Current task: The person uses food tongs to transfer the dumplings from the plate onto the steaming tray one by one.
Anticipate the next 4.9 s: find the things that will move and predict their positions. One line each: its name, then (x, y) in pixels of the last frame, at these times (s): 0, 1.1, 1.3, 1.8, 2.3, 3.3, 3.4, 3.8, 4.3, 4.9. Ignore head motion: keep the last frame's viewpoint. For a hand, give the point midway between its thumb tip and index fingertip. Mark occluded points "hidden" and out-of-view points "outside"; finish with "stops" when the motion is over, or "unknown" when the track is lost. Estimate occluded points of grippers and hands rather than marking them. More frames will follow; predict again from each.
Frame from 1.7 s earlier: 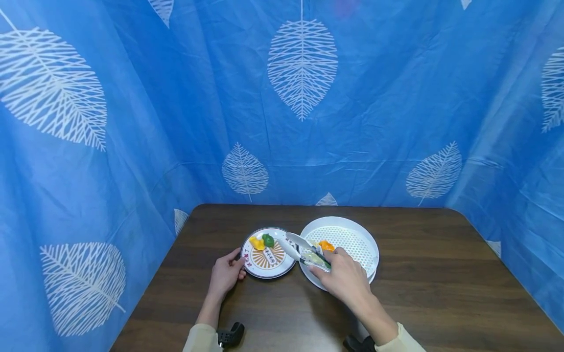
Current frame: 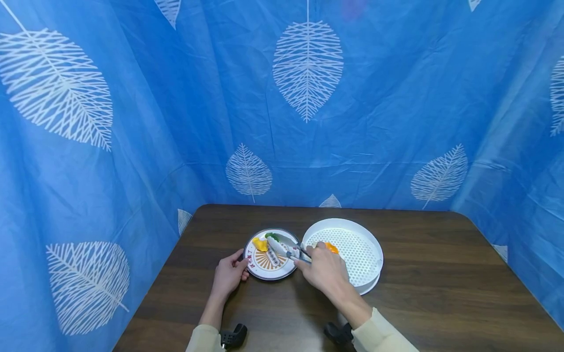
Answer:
white food tongs: (293, 250) (330, 259) (337, 261) (358, 262) (371, 260) (371, 257) (366, 255) (332, 252) (305, 251) (289, 251)
green dumpling: (271, 238) (302, 242) (309, 243) (329, 245) (345, 244) (344, 249) stops
right hand: (303, 260) (345, 267) (353, 269) (375, 272) (388, 271) (381, 266) (376, 264) (346, 260) (317, 259) (298, 259)

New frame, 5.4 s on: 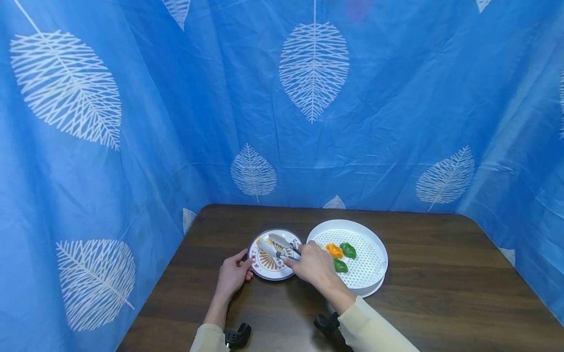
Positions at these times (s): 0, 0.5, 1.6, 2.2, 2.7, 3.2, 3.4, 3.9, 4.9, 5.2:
white food tongs: (285, 250) (284, 251) (307, 259) (360, 266) (381, 272) (382, 275) (382, 276) (378, 270) (298, 272) (293, 273)
yellow dumpling: (265, 243) (265, 242) (281, 245) (331, 248) (353, 254) (352, 262) (353, 263) stops
right hand: (293, 260) (292, 261) (319, 267) (375, 275) (397, 281) (395, 282) (395, 282) (392, 280) (310, 287) (301, 289)

